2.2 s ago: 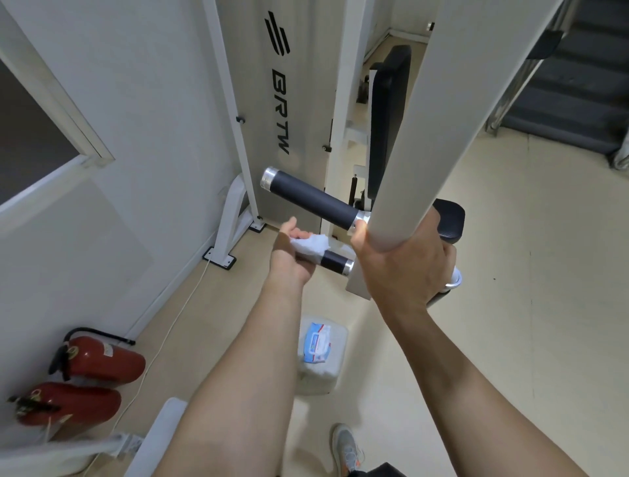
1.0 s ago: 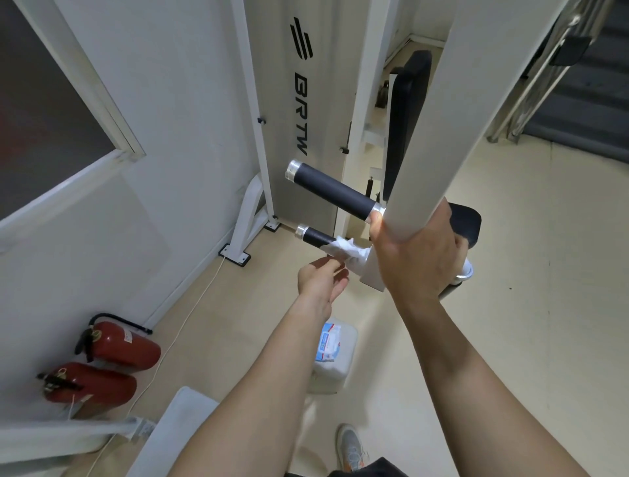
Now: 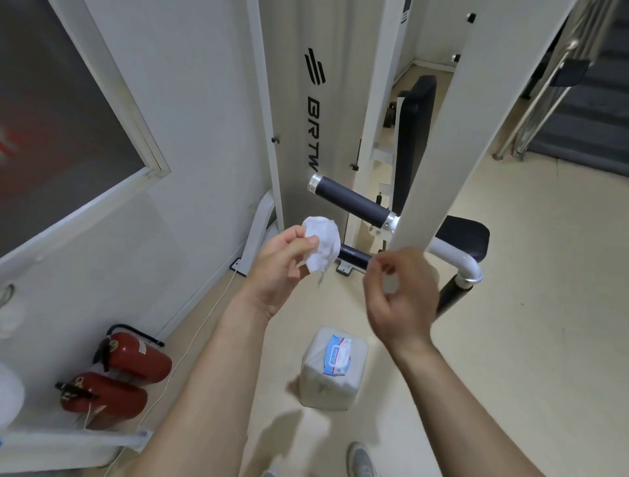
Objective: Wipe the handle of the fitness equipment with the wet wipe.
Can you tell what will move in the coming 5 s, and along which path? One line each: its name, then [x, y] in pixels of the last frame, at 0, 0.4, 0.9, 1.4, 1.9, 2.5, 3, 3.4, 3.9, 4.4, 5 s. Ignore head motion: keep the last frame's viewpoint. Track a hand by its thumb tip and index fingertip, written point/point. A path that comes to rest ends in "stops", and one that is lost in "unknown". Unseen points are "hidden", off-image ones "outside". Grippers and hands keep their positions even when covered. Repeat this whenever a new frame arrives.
white wet wipe: [321, 243] [303, 238] [290, 251] [309, 236] [318, 234] [335, 187] [322, 193] [347, 213] [367, 219] [346, 202] [348, 193]
left hand: [321, 241]/[318, 243] [307, 234]/[301, 234] [299, 255]/[278, 228] [306, 215]/[311, 217] [313, 238]/[310, 241] [324, 212]/[333, 207] [313, 196]/[333, 196] [320, 163]/[328, 188] [364, 188]/[356, 203] [391, 200]/[385, 212] [392, 188]/[389, 204]
right hand: [375, 259]/[379, 256] [316, 235]/[317, 242] [312, 205]/[312, 188] [342, 178]/[325, 148] [350, 199]/[331, 196] [344, 196]/[349, 182] [326, 211]/[315, 197] [356, 242]/[342, 226] [405, 207]/[439, 202] [400, 198]/[435, 195] [402, 191]/[436, 186]

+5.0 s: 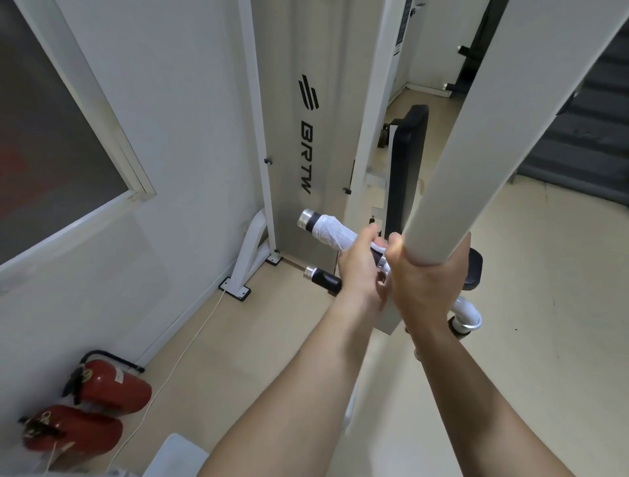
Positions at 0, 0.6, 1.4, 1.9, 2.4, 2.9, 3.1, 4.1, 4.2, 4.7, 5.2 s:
white wet wipe: [336, 234] [344, 235] [364, 243] [370, 249] [302, 249] [363, 247] [336, 225] hidden hidden [363, 242] [321, 241]
left hand: [383, 230]/[380, 249] [363, 226]/[370, 242] [398, 240]/[386, 241] [364, 232]/[385, 241] [296, 238]/[298, 239] [372, 254]/[372, 255] [332, 215]/[329, 215] [369, 235]/[366, 244] [371, 236]/[367, 246] [363, 256]/[369, 255] [310, 249]/[327, 260]

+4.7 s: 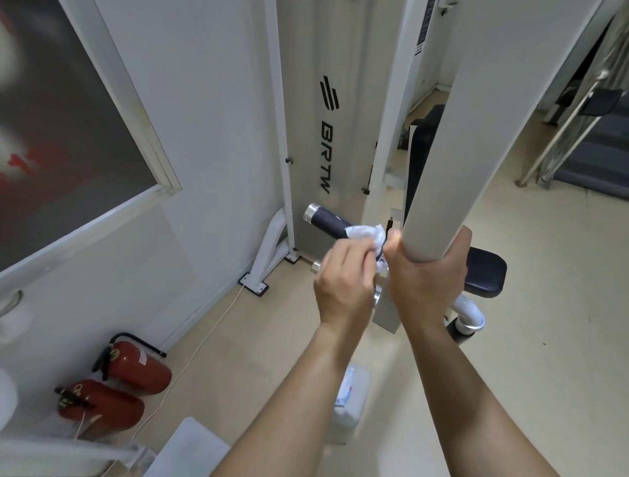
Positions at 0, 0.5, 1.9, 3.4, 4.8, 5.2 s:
white wet wipe: [367, 236] [327, 234] [290, 201] [355, 217] [624, 287] outside
left hand: [366, 249]/[372, 249] [316, 241]/[331, 252] [287, 207]/[286, 222] [312, 229]/[333, 223] [609, 291]/[626, 281] [624, 207]/[628, 208]
right hand: [395, 231]/[431, 233] [392, 236]/[431, 229] [396, 232]/[437, 226] [387, 241]/[427, 232] outside outside/[628, 203]

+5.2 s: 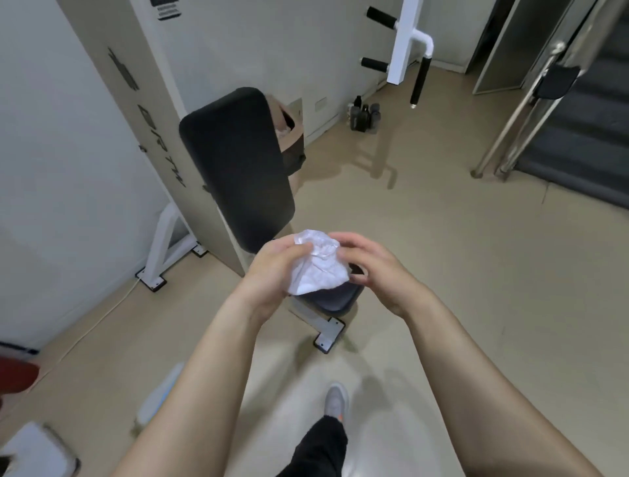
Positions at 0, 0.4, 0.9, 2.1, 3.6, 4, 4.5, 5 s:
white wet wipe: [317, 264] [387, 164] [432, 121] [419, 61] [431, 60] [421, 84] [417, 91] [423, 81]
left hand: [308, 250]/[326, 250] [371, 156]/[371, 161] [408, 113]/[404, 119] [414, 69]/[412, 64] [427, 43]/[430, 50] [432, 41]/[428, 51] stops
right hand: [335, 253]/[326, 243] [404, 157]/[403, 157] [457, 109]/[452, 109] [423, 58]/[421, 57] [419, 74]/[419, 65] [412, 86]/[421, 83] [409, 91]/[414, 90] [413, 79]/[418, 79]

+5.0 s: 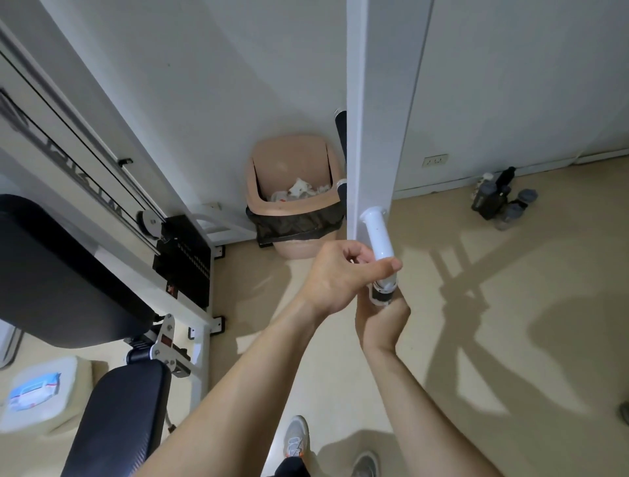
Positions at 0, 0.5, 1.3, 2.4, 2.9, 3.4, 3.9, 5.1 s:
white wet wipe: [379, 302] [386, 292] [368, 317] [247, 235] [261, 209] [298, 205] [340, 205] [330, 195]
left hand: [400, 263]/[373, 273] [404, 262]/[382, 274] [388, 260]/[376, 273] [229, 233]/[241, 235] [265, 203]/[255, 207] [328, 179]/[328, 166] [353, 197]/[356, 187] [325, 191]/[329, 198]
right hand: [363, 285]/[366, 294] [362, 281]/[366, 285] [354, 315]/[360, 322] [258, 239]/[256, 229] [274, 228]/[287, 210] [296, 212]/[299, 217] [321, 218]/[318, 221] [309, 209]/[314, 197]

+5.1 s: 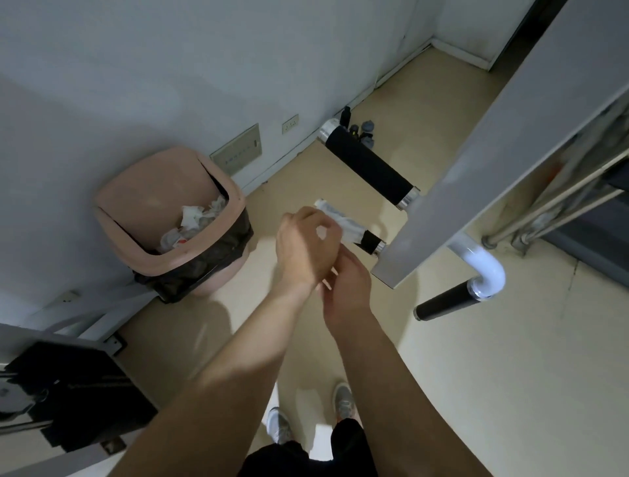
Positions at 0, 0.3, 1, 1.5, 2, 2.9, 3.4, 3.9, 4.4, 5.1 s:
white wet wipe: [342, 225] [347, 225] [368, 230] [374, 230] [373, 235] [358, 228] [367, 222] [366, 227] stops
left hand: [332, 224]/[336, 227] [338, 193]/[337, 209] [364, 197]/[363, 207] [372, 201]/[367, 208] [379, 210]/[368, 215] [349, 189]/[354, 211] [369, 188]/[360, 206] [368, 198]/[357, 214] [368, 205]/[362, 216] [378, 216]/[363, 230]
right hand: [328, 254]/[323, 237] [419, 250]/[455, 235] [416, 201]/[469, 198] [420, 199]/[465, 192] [415, 199]/[465, 197] [416, 202]/[465, 202] [421, 195]/[472, 197] [418, 200]/[470, 203] [417, 201]/[470, 205] [423, 195]/[477, 201]

